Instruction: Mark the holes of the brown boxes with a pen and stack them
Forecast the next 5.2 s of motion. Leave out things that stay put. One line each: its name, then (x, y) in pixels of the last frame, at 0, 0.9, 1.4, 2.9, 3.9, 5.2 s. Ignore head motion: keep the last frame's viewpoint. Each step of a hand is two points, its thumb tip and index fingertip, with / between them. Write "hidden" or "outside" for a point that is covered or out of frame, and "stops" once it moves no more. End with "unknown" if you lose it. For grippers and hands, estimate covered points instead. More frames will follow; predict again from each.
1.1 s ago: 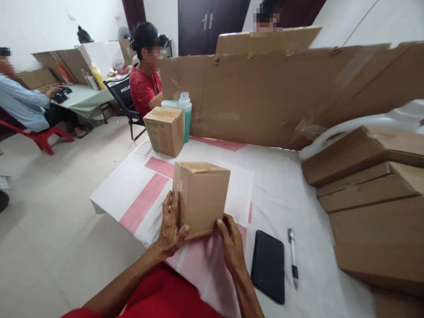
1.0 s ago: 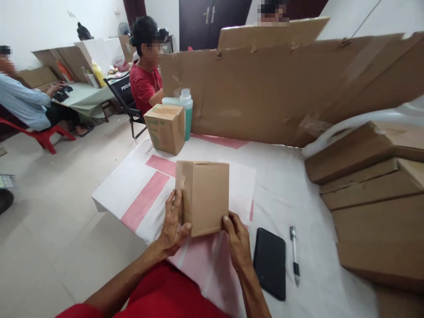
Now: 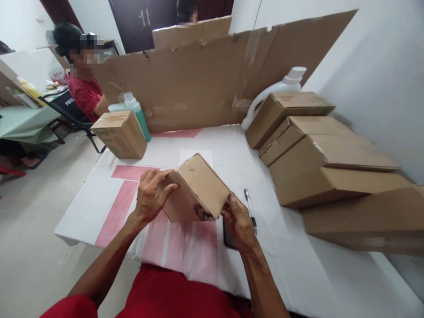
wide brown cardboard box: (195, 190) (192, 234) (197, 233) (189, 226) (193, 232) (191, 234)
black smartphone: (229, 235) (229, 235) (229, 235) (229, 235) (232, 219) (243, 211)
clear pen with black grip: (250, 210) (250, 210) (250, 210) (241, 202) (257, 212) (257, 212)
left hand: (176, 183)/(172, 173) (180, 192)/(172, 185) (207, 199)/(197, 200) (209, 219)/(202, 192) (207, 217)/(202, 195) (207, 217)/(200, 196)
right hand: (229, 194)/(216, 193) (208, 194)/(205, 189) (231, 201)/(227, 196) (225, 198)/(223, 204) (225, 226)/(239, 223) (241, 216)/(241, 202)

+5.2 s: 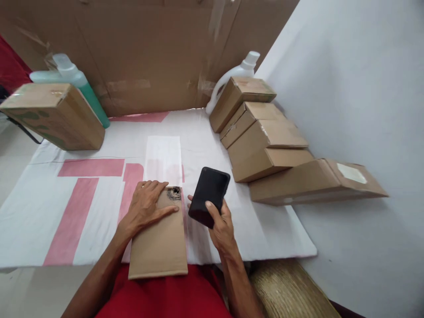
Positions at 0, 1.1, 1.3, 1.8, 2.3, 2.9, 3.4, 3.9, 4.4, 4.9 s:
wide brown cardboard box: (160, 235) (155, 242) (155, 241) (160, 236) (160, 233) (108, 220) (33, 154) (40, 149) stops
narrow brown box with white label: (317, 183) (317, 183) (317, 183) (317, 183) (317, 183) (317, 183) (317, 183) (317, 183) (326, 182) (197, 180)
black smartphone: (209, 197) (184, 217) (187, 216) (198, 194) (195, 197) (194, 201) stops
left hand: (177, 207)/(169, 186) (165, 202)/(170, 190) (168, 202)/(170, 188) (173, 202)/(168, 183) (130, 205)/(131, 190) (46, 231)/(89, 208) outside/(18, 159) unknown
right hand: (207, 201)/(207, 187) (194, 207)/(174, 207) (199, 205)/(178, 205) (207, 186)/(202, 194) (199, 203)/(198, 194) (139, 206)/(131, 197) unknown

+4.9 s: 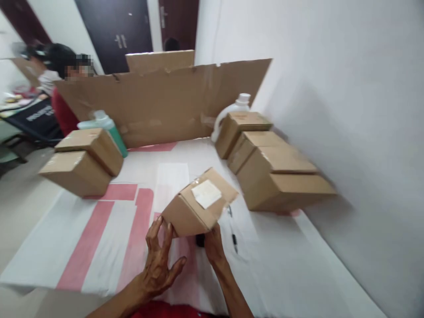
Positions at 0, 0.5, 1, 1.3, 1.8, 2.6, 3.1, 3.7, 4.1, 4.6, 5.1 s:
narrow brown box with white label: (200, 203) (156, 194) (163, 201) (159, 190) (165, 262) (173, 262) stops
black smartphone: (201, 239) (201, 239) (201, 239) (201, 239) (201, 239) (201, 239) (201, 239) (201, 239) (201, 239) (201, 239) (199, 218)
clear pen with black grip: (233, 229) (233, 229) (233, 229) (233, 229) (233, 229) (233, 229) (227, 219) (177, 198) (161, 196) (205, 204) (195, 206)
left hand: (181, 254)/(170, 227) (159, 230)/(149, 205) (151, 210)/(141, 183) (145, 192)/(142, 188) (156, 209)/(158, 218) (168, 204)/(171, 203) (171, 218)/(170, 203) (173, 227)/(169, 201) stops
right hand: (205, 216)/(195, 209) (171, 197)/(168, 196) (180, 219)/(179, 195) (173, 200)/(175, 190) (170, 211)/(179, 197) (171, 207)/(174, 206) (225, 226)/(232, 233) (190, 205)/(192, 206) (181, 206)/(184, 208) (220, 212)/(219, 215) (195, 228)/(209, 225)

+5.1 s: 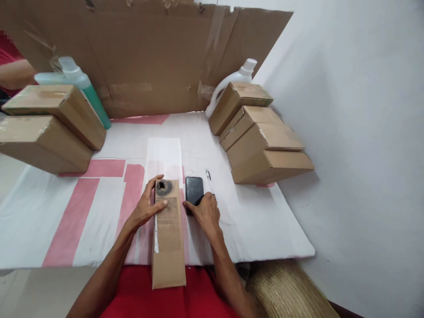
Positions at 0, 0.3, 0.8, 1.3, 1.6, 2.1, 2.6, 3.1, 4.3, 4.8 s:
narrow brown box with white label: (168, 234) (168, 234) (167, 239) (168, 254) (168, 254) (165, 243) (168, 234) (169, 234) (19, 177) (19, 171)
black smartphone: (194, 193) (188, 195) (185, 196) (170, 205) (170, 206) (193, 208) (196, 194) stops
left hand: (167, 201)/(162, 177) (167, 201)/(162, 177) (167, 201)/(162, 178) (165, 201)/(160, 179) (166, 200)/(160, 178) (166, 201)/(161, 177) (166, 200)/(160, 176) (152, 217)/(153, 200) outside (165, 212)/(143, 191)
right hand: (187, 202)/(200, 198) (186, 198)/(192, 198) (203, 183)/(176, 187) (182, 191)/(160, 194) (181, 192)/(160, 194) (210, 197)/(175, 198) (199, 188)/(196, 192) (189, 213)/(189, 201) (48, 167)/(37, 187) (252, 201)/(253, 194)

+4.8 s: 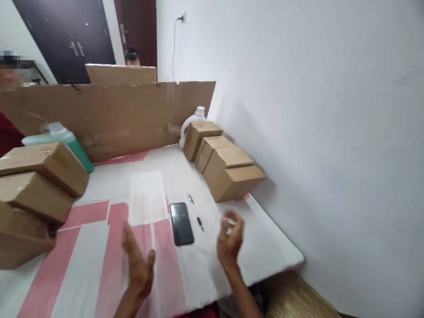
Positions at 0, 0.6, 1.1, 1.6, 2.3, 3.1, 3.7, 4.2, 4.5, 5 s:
flat brown box with printed text: (237, 183) (224, 188) (115, 221) (137, 208) (147, 263) (164, 275) (166, 269) (163, 282) (162, 278) (167, 270)
clear pen with black grip: (195, 213) (195, 213) (195, 213) (195, 213) (195, 213) (195, 213) (193, 211) (151, 226) (150, 228) (196, 205)
left hand: (149, 247)/(125, 228) (221, 225)/(205, 195) (130, 269)/(110, 239) (107, 214)/(108, 200) (121, 242)/(120, 234) (143, 247)/(142, 230) (157, 264)/(137, 228) (160, 266)/(138, 228) (159, 265)/(139, 229) (157, 259)/(138, 229)
right hand: (225, 217)/(228, 210) (241, 204)/(237, 194) (142, 204)/(136, 201) (158, 223)/(154, 202) (155, 228)/(159, 219) (155, 238)/(156, 227) (198, 215)/(201, 218) (151, 232)/(152, 233) (155, 236)/(157, 239) (201, 210)/(202, 212)

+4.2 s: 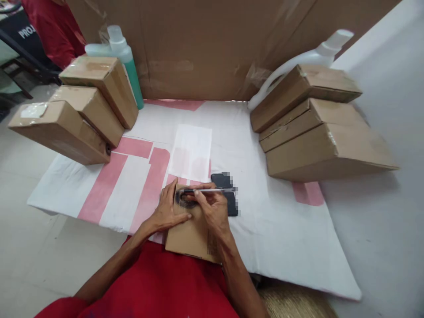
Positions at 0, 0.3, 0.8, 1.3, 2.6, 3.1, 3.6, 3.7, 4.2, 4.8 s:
flat brown box with printed text: (190, 230) (190, 227) (195, 223) (195, 222) (210, 213) (199, 214) (188, 215) (198, 214) stops
black smartphone: (226, 193) (226, 193) (226, 193) (225, 190) (189, 211) (190, 209) (230, 211) (248, 203) (242, 191) (243, 195)
clear pen with black grip: (209, 191) (210, 193) (259, 186) (233, 202) stops
left hand: (189, 217)/(177, 178) (189, 216)/(177, 179) (188, 211)/(176, 178) (188, 211)/(176, 178) (173, 196)/(180, 203) unknown
right hand: (194, 190)/(194, 190) (196, 194)/(196, 197) (251, 189)/(249, 191) (226, 197)/(234, 195) (199, 200)/(177, 204) (204, 201)/(179, 200) (258, 208)/(211, 201) (270, 200)/(229, 193) (249, 185)/(246, 192) (221, 226)/(223, 207)

